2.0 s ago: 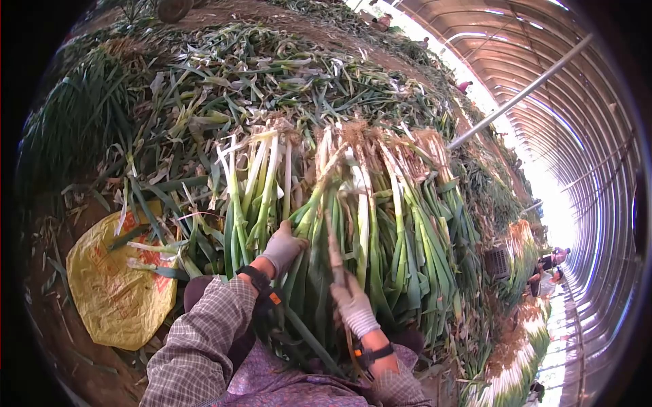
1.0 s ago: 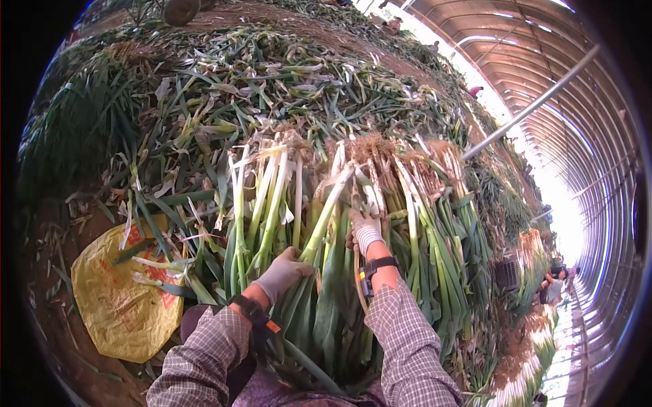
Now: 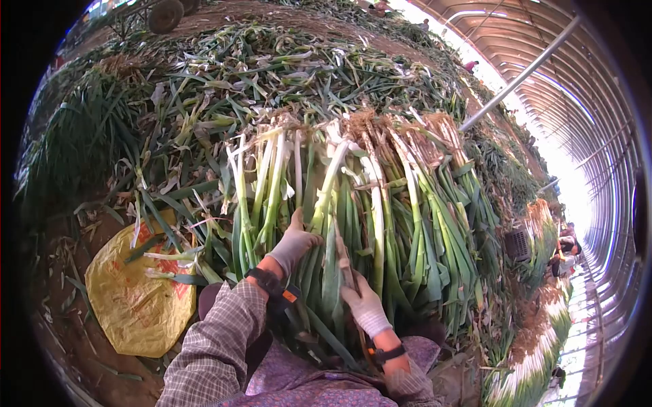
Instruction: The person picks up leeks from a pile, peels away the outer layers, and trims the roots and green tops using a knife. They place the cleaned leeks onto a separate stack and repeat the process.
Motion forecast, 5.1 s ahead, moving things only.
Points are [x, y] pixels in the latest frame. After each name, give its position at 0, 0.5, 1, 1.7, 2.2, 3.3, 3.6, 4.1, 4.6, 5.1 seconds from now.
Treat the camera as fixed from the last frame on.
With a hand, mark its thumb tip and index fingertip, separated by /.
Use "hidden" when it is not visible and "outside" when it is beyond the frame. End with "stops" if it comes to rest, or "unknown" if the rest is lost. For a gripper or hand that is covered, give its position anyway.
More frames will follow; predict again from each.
knife-like peeling tool with hose: [344, 260] [342, 244] [406, 264] [472, 283] [470, 292] [382, 315] [361, 307] [354, 263] [344, 197] [356, 251]
leek with white stalk: [321, 211] [322, 203] [328, 204] [304, 221] stops
leek with long green leaves: hidden hidden hidden [385, 264] [380, 226] [341, 245] [338, 244] [327, 242] [324, 235] [314, 246]
left hand: [317, 238]/[301, 206] [323, 236]/[318, 215] [323, 250]/[323, 217] [397, 243]/[392, 239] [393, 217]/[389, 198] [344, 269]/[341, 248] [343, 270]/[337, 242] [334, 273]/[327, 239] [327, 272]/[318, 241] [289, 232]/[310, 238]
right hand: [343, 293]/[350, 273] [342, 272]/[351, 256] [354, 203]/[351, 198] [464, 304]/[452, 304] [465, 314]/[452, 311] [391, 348]/[383, 326] [371, 334]/[370, 312] [356, 287]/[358, 271] [342, 208]/[345, 206] [360, 282]/[363, 264]

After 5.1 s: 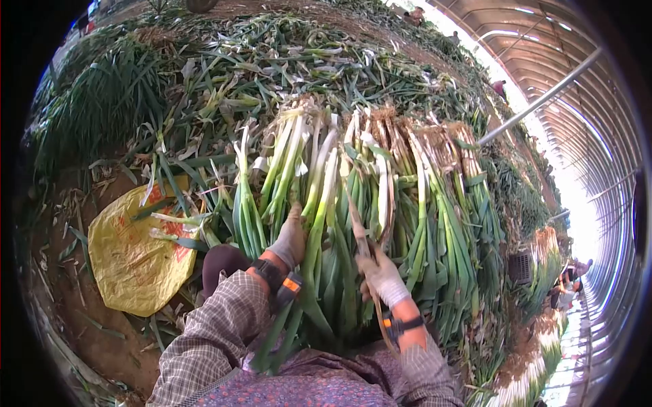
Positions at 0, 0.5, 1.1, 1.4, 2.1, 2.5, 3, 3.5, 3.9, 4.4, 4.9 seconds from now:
knife-like peeling tool with hose: [359, 229] [419, 297] [522, 271] [560, 169] [482, 237] [474, 268] hidden hidden hidden hidden hidden
leek with long green leaves: [319, 222] [330, 219] [332, 222] [328, 220] [326, 222] [329, 219] [348, 217] [310, 208] [249, 219] [197, 198] [141, 251]
pair of slender leeks: [435, 188] [435, 188] [435, 188] [435, 188] [435, 188] [435, 188] [435, 188] [425, 205] [395, 189] [326, 156] [208, 113]
left hand: [297, 202]/[316, 215] [329, 236]/[331, 229] [331, 249]/[331, 237] [335, 251]/[333, 237] [331, 250]/[331, 235] [332, 249]/[333, 237] [358, 237]/[353, 232] [334, 229]/[326, 225] [275, 224]/[275, 227] [225, 210]/[226, 208] [169, 249]/[175, 243]
right hand: [358, 259]/[364, 245] [414, 332]/[421, 317] [518, 283]/[515, 286] [550, 193]/[547, 191] [482, 251]/[481, 247] [471, 280]/[474, 278] [457, 252]/[457, 250] [425, 220]/[437, 212] [263, 199]/[266, 191] [236, 207]/[234, 186] [176, 165]/[166, 103]

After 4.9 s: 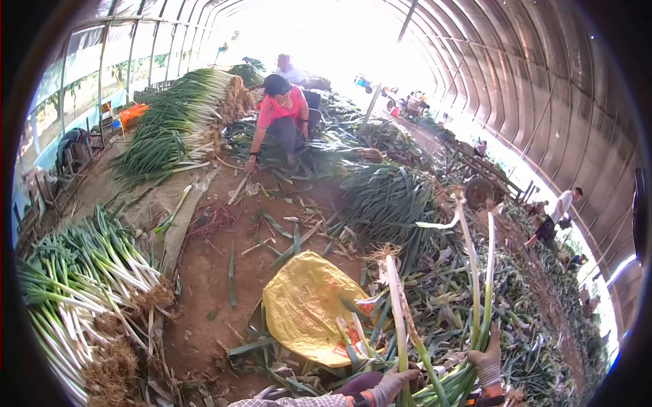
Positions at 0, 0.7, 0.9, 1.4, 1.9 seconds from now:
leek with long green leaves: [402, 354] [464, 391] [478, 378] [463, 378] [518, 366]
pair of slender leeks: [479, 336] [464, 394] [478, 382] [463, 384] [516, 372]
left hand: [417, 371]/[418, 371] [462, 403]/[471, 397] [480, 394]/[489, 389] [460, 386]/[463, 390] [461, 377]/[454, 382]
right hand: [470, 353]/[487, 323] outside/[480, 405] outside outside/[476, 390] [526, 381]/[528, 368]

